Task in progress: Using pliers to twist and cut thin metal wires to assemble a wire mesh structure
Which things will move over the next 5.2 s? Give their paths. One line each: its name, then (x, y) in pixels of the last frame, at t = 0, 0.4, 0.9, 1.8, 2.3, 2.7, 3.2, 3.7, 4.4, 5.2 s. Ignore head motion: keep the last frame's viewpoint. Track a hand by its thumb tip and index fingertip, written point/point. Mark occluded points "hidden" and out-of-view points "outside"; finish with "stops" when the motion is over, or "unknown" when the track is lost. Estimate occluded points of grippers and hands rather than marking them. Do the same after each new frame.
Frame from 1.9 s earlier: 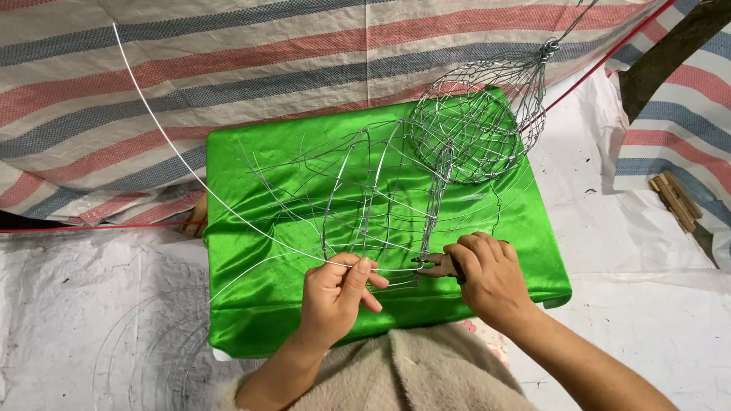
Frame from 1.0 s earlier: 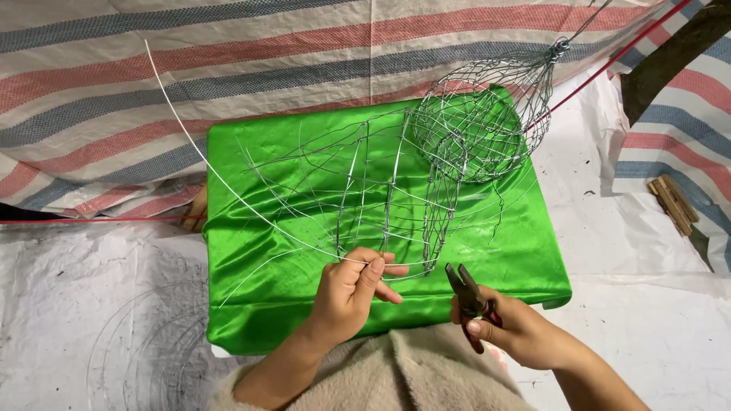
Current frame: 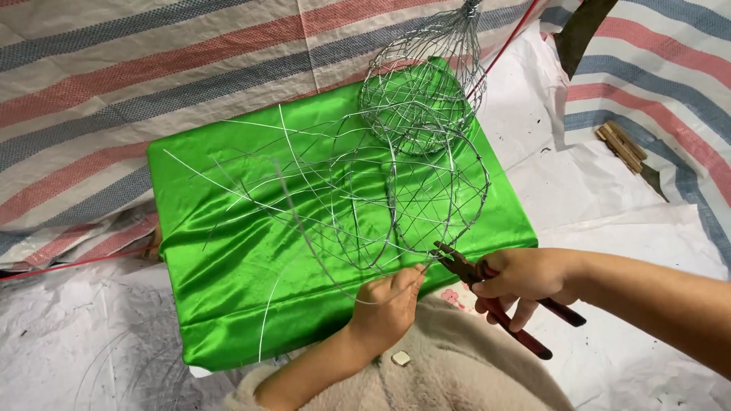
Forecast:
red and black pliers: (479, 277) (476, 276) (466, 266) (413, 221) (404, 226) (405, 225) (405, 231) (408, 232) (414, 276) (391, 272)
unfinished wire mesh frame with loose ends: (394, 194) (395, 200) (376, 185) (317, 181) (319, 183) (321, 184) (322, 190) (318, 185) (319, 166) (313, 169)
left hand: (420, 280)/(419, 273) (416, 275)/(416, 267) (392, 266)/(392, 270) (309, 237)/(326, 240) (302, 240)/(320, 245) (306, 240)/(322, 247) (301, 242)/(320, 249) (300, 239)/(318, 244) (339, 257)/(341, 257) (347, 269)/(347, 260)
right hand: (476, 289)/(483, 297) (471, 289)/(480, 296) (481, 286)/(480, 280) (426, 215)/(400, 195) (411, 215)/(396, 203) (409, 214)/(395, 203) (406, 219)/(395, 213) (400, 234)/(397, 224) (412, 300)/(392, 280) (386, 289)/(376, 259)

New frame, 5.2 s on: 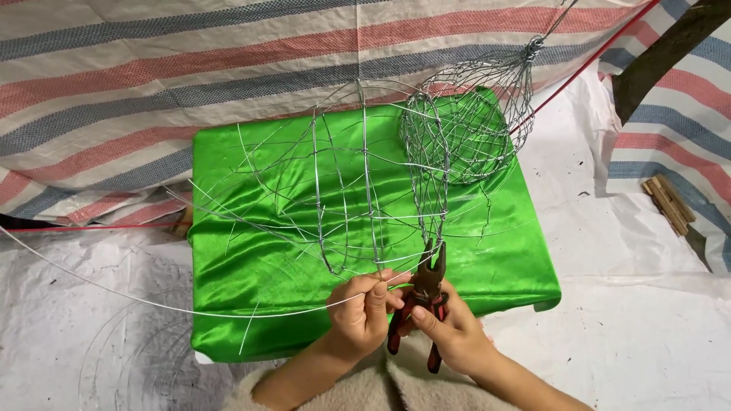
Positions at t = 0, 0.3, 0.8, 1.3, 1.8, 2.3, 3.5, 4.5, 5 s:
red and black pliers: (425, 297) (425, 300) (423, 304) (424, 308) (439, 309) (448, 316) (470, 312) (474, 294) (475, 288)
unfinished wire mesh frame with loose ends: (370, 183) (365, 183) (363, 185) (363, 188) (358, 181) (360, 180) (373, 187) (385, 204) (415, 205)
left hand: (386, 287)/(387, 278) (387, 286)/(387, 279) (385, 290)/(384, 286) (382, 294)/(382, 292) (371, 287)/(372, 282) (385, 288)/(386, 283) (370, 287)/(373, 282) (368, 250)/(380, 255) (412, 273)/(421, 274)
right hand: (417, 312)/(411, 280) (416, 314)/(406, 281) (417, 319)/(404, 291) (403, 328)/(408, 317) (435, 329)/(413, 308) (451, 337)/(419, 300) (472, 323)/(444, 312) (459, 317)/(460, 278) (462, 313)/(469, 270)

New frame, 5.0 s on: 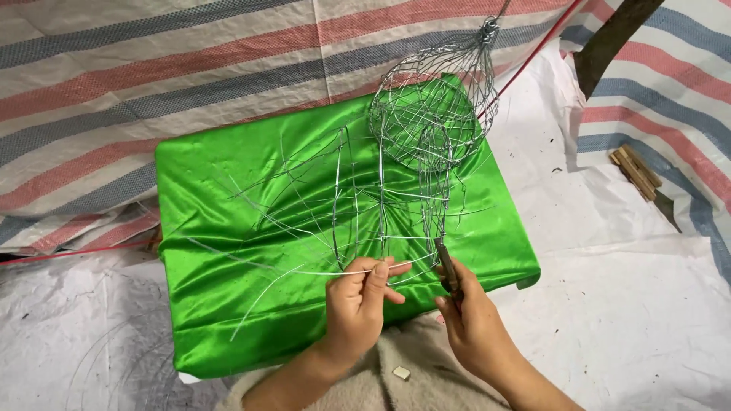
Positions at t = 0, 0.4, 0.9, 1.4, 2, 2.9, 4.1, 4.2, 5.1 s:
red and black pliers: (451, 276) (459, 278) (465, 276) (468, 279) (446, 250) (424, 265) (425, 272) (429, 273) (412, 268)
unfinished wire mesh frame with loose ends: (383, 200) (393, 195) (382, 192) (362, 196) (301, 130) outside (331, 157) (334, 156) (335, 173)
left hand: (385, 268)/(394, 268) (395, 271)/(402, 267) (388, 271)/(393, 265) (343, 247)/(356, 242) (160, 237)/(178, 214) outside (334, 161)/(343, 168) (339, 156)/(350, 164) (361, 193)/(367, 195)
right hand: (440, 302)/(445, 259) (450, 297)/(454, 265) (457, 296)/(455, 259) (462, 290)/(456, 267) (448, 274)/(445, 243) (421, 279)/(415, 248) (428, 286)/(427, 254) (435, 295)/(431, 258) (410, 279)/(390, 269)

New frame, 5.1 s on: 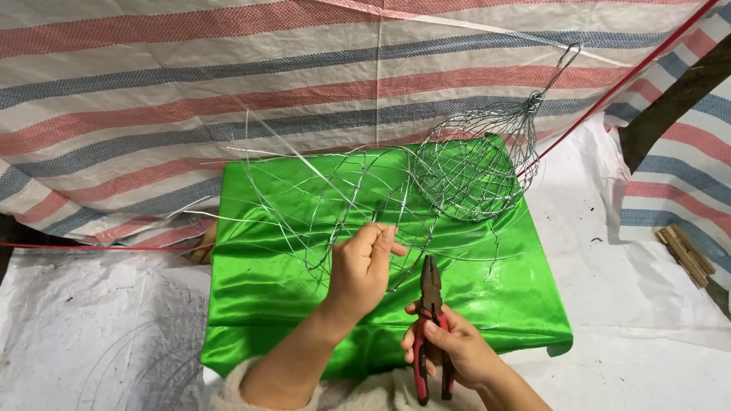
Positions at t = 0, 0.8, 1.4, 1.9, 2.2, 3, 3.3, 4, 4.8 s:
red and black pliers: (431, 313) (470, 316) (469, 303) (463, 306) (463, 302) (470, 308) (464, 302) (450, 276) (449, 306)
unfinished wire mesh frame with loose ends: (371, 211) (376, 222) (378, 227) (377, 225) (375, 223) (390, 221) (391, 222) (377, 218) (380, 221)
left hand: (392, 232)/(397, 235) (401, 264)/(404, 255) (410, 268)/(414, 261) (407, 263)/(412, 261) (406, 260)/(409, 258) (414, 265)/(416, 264) (417, 266)/(417, 265) (393, 241)/(397, 242) (391, 244)/(396, 242)
right hand: (428, 323)/(409, 310) (470, 333)/(462, 321) (483, 323)/(477, 306) (480, 328)/(472, 306) (475, 323)/(470, 303) (486, 327)/(474, 304) (480, 319)/(476, 305) (455, 281)/(449, 266) (453, 332)/(445, 301)

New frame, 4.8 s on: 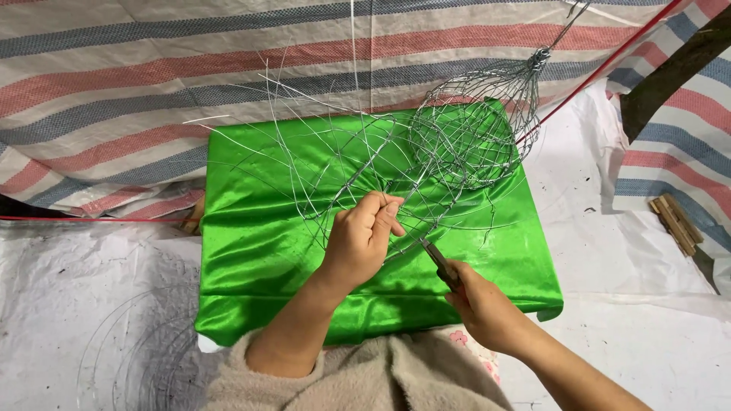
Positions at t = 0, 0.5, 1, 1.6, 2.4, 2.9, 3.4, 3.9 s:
red and black pliers: (448, 273) (438, 254) (466, 301) (477, 298) (482, 312) (481, 314) (488, 306) (472, 291)
unfinished wire mesh frame with loose ends: (382, 185) (375, 185) (377, 184) (397, 208) (403, 215) (406, 213) (409, 206) (387, 194)
left hand: (393, 208)/(399, 207) (387, 201)/(399, 208) (401, 218)/(407, 225) (440, 273)/(441, 262) (445, 290)/(450, 276) (446, 282)/(447, 274) (444, 272)/(448, 264) (385, 224)/(399, 222)
right hand: (451, 299)/(444, 268) (437, 261)/(435, 240) (464, 321)/(451, 294) (480, 312)/(470, 285) (474, 316)/(476, 318) (465, 318)/(470, 316) (498, 322)/(489, 294) (481, 317)/(475, 299)

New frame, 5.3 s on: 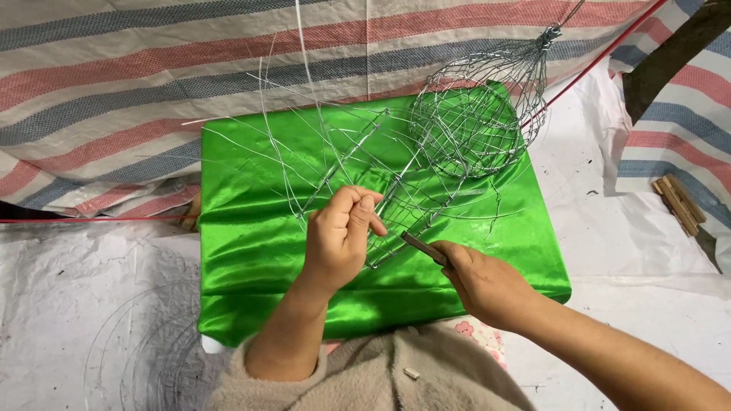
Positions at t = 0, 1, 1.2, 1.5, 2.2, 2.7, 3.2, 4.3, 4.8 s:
red and black pliers: (441, 257) (479, 298) (496, 308) (507, 301) (518, 293) (510, 291) (503, 284) (484, 271) (464, 259)
unfinished wire mesh frame with loose ends: (377, 180) (384, 196) (395, 200) (402, 208) (407, 210) (408, 205) (406, 207) (404, 196) (398, 187)
left hand: (367, 198)/(384, 202) (386, 224)/(393, 219) (412, 240)/(417, 231) (431, 261)/(440, 251) (465, 275)/(472, 261) (468, 270)/(474, 258) (462, 264)/(467, 254) (394, 221)/(407, 224) (382, 198)/(394, 206)
right hand: (444, 269)/(438, 246) (482, 318)/(469, 310) (500, 331)/(491, 326) (515, 318)/(502, 290) (516, 305)/(527, 293) (508, 306)/(519, 299) (510, 303)/(515, 301) (475, 294)/(473, 254) (456, 273)/(449, 243)

